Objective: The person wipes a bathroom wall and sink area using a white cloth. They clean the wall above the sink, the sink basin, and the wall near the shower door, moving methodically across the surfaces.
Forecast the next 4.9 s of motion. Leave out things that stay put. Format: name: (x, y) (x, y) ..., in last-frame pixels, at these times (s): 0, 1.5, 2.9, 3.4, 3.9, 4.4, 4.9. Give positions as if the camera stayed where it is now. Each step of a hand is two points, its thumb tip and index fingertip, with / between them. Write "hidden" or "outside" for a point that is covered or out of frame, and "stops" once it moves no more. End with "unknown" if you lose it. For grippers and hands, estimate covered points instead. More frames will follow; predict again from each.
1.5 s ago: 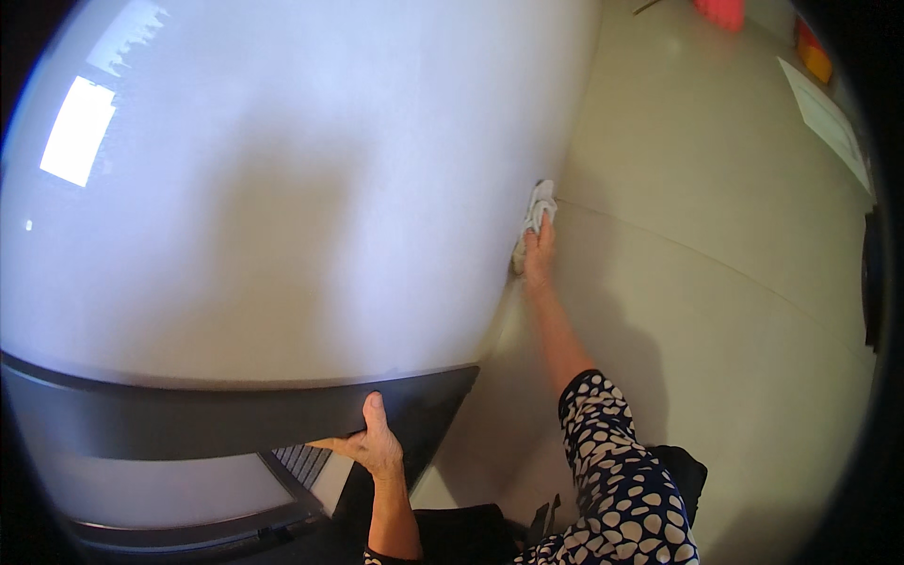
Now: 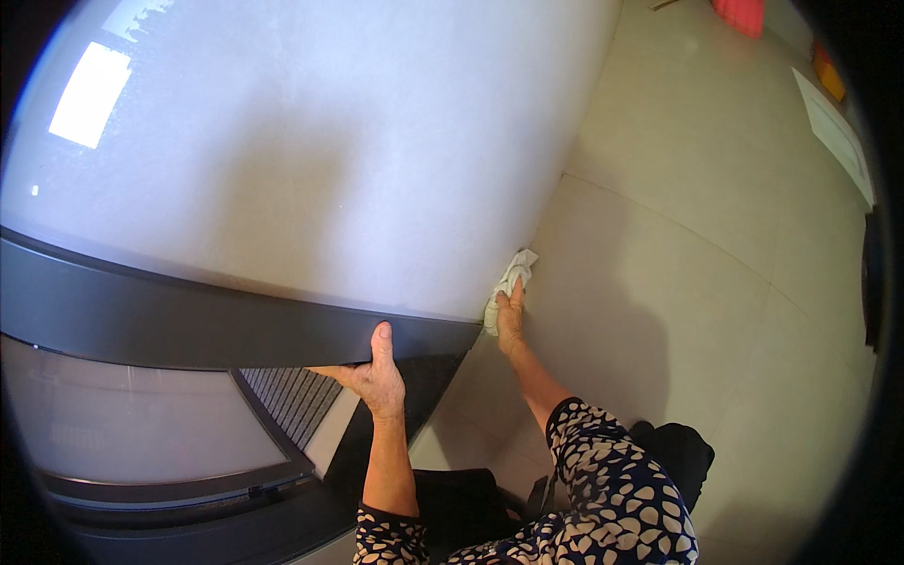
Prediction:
white cloth: (510, 285) (534, 268) (302, 177) (322, 178) (205, 91) (82, 103) hidden
right hand: (498, 292)/(516, 273) (534, 255)/(544, 248) (327, 235)/(297, 227) (330, 261)/(320, 236) (230, 144)/(208, 123) (126, 143)/(74, 156) unknown

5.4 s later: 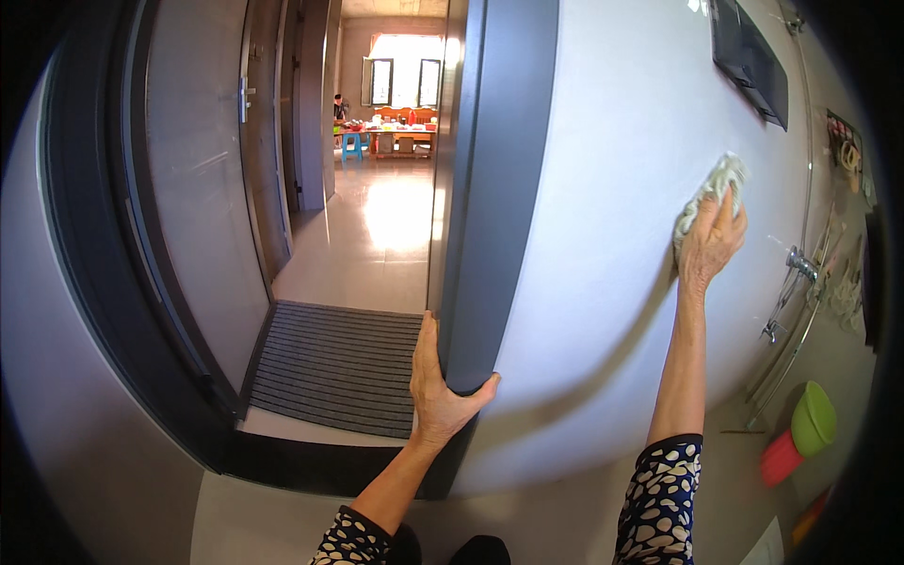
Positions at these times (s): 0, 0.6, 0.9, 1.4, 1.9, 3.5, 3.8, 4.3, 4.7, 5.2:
white cloth: (709, 203) (573, 305) (690, 257) (576, 167) (711, 144) (718, 297) (684, 265) (631, 271) (686, 339) (648, 341)
left hand: (488, 376)/(427, 320) (500, 382)/(441, 324) (504, 383)/(449, 329) (480, 386)/(422, 326) (475, 386)/(409, 329) (458, 380)/(394, 328) (469, 380)/(405, 322) (462, 377)/(393, 324) (441, 371)/(384, 329) (465, 371)/(406, 317)
right hand: (705, 198)/(722, 182) (562, 338)/(565, 319) (674, 280)/(697, 253) (567, 211)/(562, 174) (705, 149)/(718, 123) (722, 289)/(733, 283) (664, 277)/(679, 256) (626, 297)/(629, 278) (680, 343)/(694, 335) (625, 352)/(646, 340)

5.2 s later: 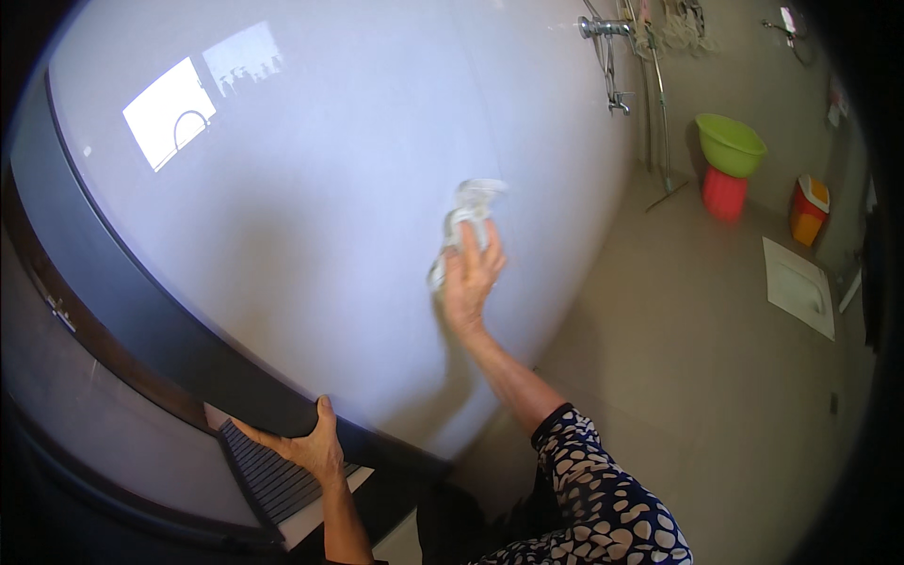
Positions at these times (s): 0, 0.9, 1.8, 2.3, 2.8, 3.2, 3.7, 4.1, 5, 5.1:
white cloth: (465, 226) (542, 251) (412, 344) (541, 294) (520, 346) (465, 290) (249, 286) (124, 135) (339, 326) (287, 291)
left hand: (318, 402)/(233, 411) (303, 406)/(226, 419) (309, 397)/(227, 409) (290, 414)/(216, 428) (298, 408)/(224, 420) (321, 401)/(243, 413) (335, 395)/(257, 393) (338, 397)/(257, 396) (334, 397)/(252, 399) (333, 398)/(249, 398)
right hand: (449, 255)/(462, 226) (530, 257)/(547, 243) (405, 371)/(409, 364) (531, 301)/(547, 293) (525, 328)/(529, 328) (448, 314)/(467, 283) (270, 326)/(243, 315) (141, 183)/(114, 145) (321, 251)/(316, 240) (292, 254)/(295, 217)

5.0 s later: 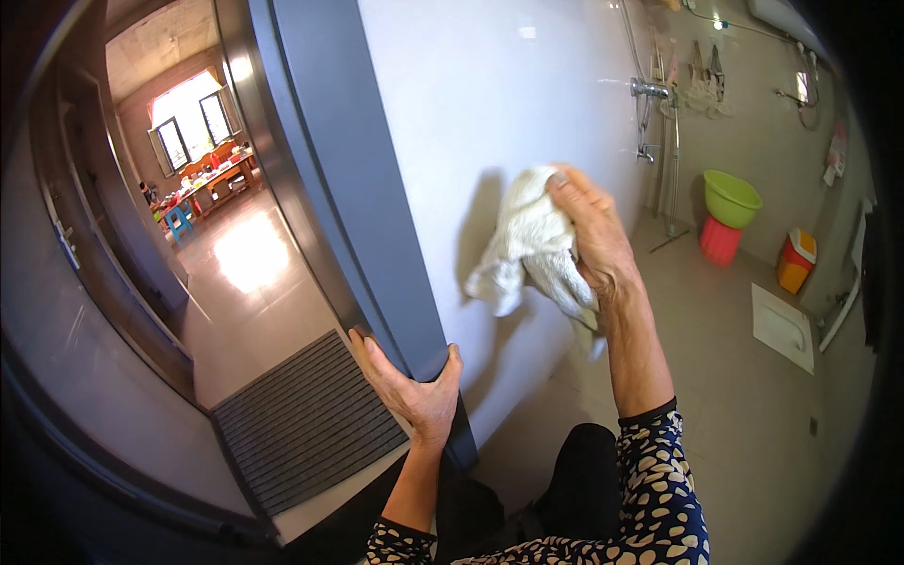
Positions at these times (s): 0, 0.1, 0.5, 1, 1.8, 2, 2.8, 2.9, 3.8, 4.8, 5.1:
white cloth: (534, 247) (508, 203) (467, 207) (460, 207) (473, 167) (454, 266) (474, 259) (461, 252) (527, 206) (541, 191) (509, 213)
left hand: (442, 352)/(362, 339) (440, 352)/(359, 338) (438, 354)/(359, 340) (439, 353)/(359, 340) (438, 352)/(353, 343) (442, 350)/(357, 337) (442, 349)/(354, 340) (443, 348)/(355, 341) (423, 355)/(346, 352) (414, 356)/(336, 354) (427, 353)/(337, 346)
right hand: (552, 177)/(530, 174) (555, 166)/(537, 146) (430, 229)/(423, 189) (438, 218)/(453, 168) (459, 175)/(470, 133) (431, 294)/(426, 270) (462, 269)/(467, 239) (452, 270)/(449, 243) (526, 209)/(537, 178) (535, 191)/(548, 164) (499, 218)/(508, 188)

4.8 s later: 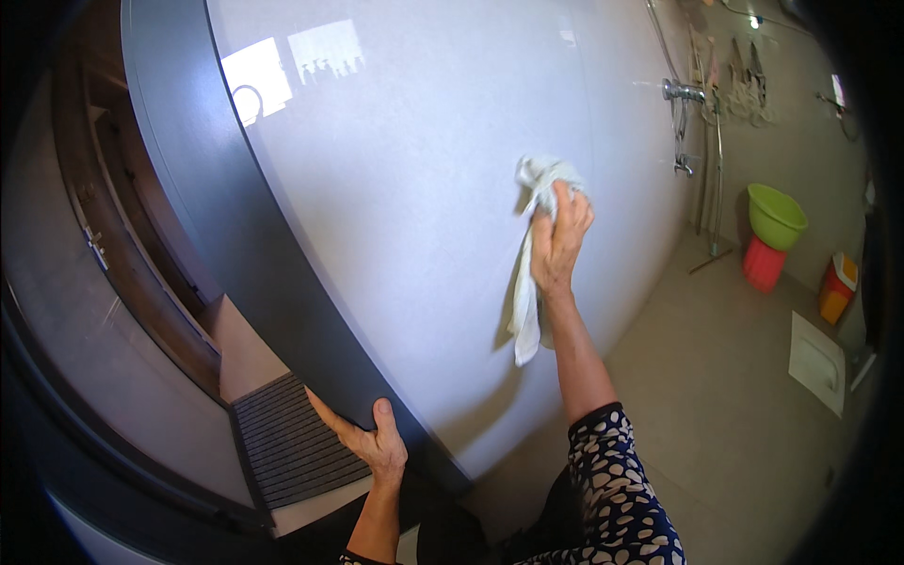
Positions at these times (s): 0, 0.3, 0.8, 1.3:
white cloth: (544, 219) (497, 249) (543, 161) (469, 233)
left hand: (379, 400)/(306, 388) (402, 394)/(309, 381) stops
right hand: (537, 219)/(552, 186) (488, 253)/(494, 220) (541, 154)/(551, 122) (463, 239)/(456, 210)

